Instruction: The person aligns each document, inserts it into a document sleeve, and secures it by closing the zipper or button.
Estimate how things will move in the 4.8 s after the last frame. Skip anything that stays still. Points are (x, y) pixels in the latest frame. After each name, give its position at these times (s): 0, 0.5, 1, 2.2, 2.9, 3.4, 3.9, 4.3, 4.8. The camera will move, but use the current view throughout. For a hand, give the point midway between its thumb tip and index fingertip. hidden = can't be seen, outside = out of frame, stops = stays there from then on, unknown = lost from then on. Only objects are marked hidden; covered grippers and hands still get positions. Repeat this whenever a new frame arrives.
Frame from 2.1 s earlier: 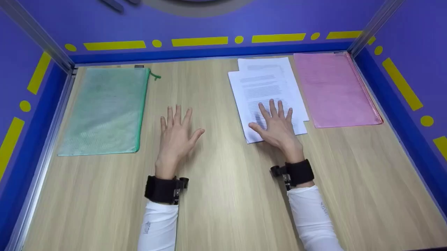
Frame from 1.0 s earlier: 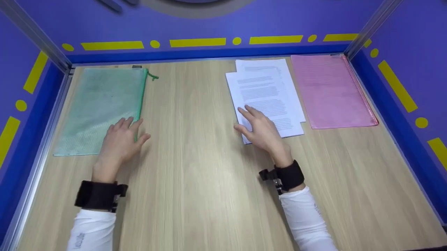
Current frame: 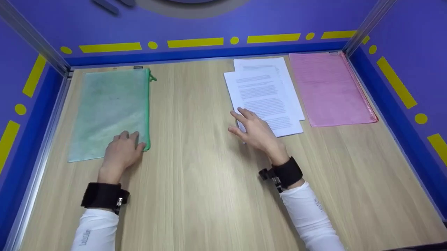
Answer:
green mesh zipper document sleeve: (112, 112) (130, 113) (131, 112) (151, 114) (157, 119) (160, 121) stops
left hand: (144, 140) (160, 142) (137, 144) (172, 145) (188, 149) (193, 154) (201, 155) (200, 157) (194, 152)
right hand: (233, 123) (223, 130) (192, 149) (199, 139) (209, 133) (210, 135) (213, 128) unknown

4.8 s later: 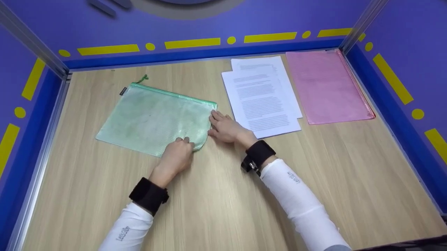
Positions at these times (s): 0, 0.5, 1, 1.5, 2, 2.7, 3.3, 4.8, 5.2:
green mesh zipper document sleeve: (160, 121) (160, 120) (167, 121) (177, 123) (179, 123) (184, 128) (189, 133) (211, 126) (215, 127)
left hand: (192, 152) (192, 144) (200, 139) (214, 144) (216, 149) (171, 139) (155, 131) (169, 123) (173, 122)
right hand: (212, 126) (217, 119) (219, 114) (216, 119) (220, 124) (226, 126) (227, 127) (252, 106) (256, 104)

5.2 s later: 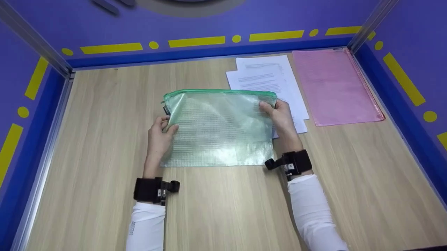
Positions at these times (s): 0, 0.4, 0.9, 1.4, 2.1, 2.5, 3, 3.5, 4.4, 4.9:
left hand: (177, 123) (168, 115) (174, 113) (179, 115) (177, 106) (188, 109) (203, 116) (207, 120) (210, 124) (204, 120)
right hand: (261, 105) (263, 105) (263, 104) (261, 106) (271, 98) (251, 107) (236, 117) (228, 122) (221, 123) (224, 131)

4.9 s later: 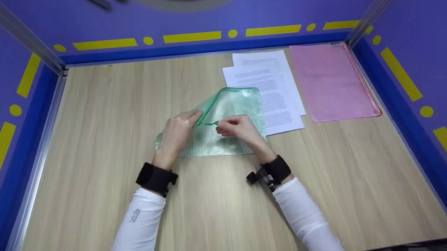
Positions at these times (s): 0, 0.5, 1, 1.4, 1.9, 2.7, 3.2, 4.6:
right hand: (220, 127) (218, 127) (209, 128) (203, 131) (206, 126) (210, 120) (216, 113) (233, 99)

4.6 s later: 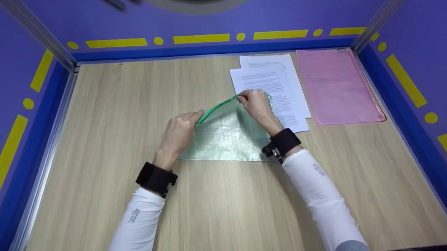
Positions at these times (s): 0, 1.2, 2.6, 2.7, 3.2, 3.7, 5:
left hand: (201, 118) (195, 118) (185, 114) (184, 114) (183, 113) (183, 112) (178, 103)
right hand: (239, 100) (265, 96) (282, 98) (283, 98) (283, 98) (254, 99) (245, 106)

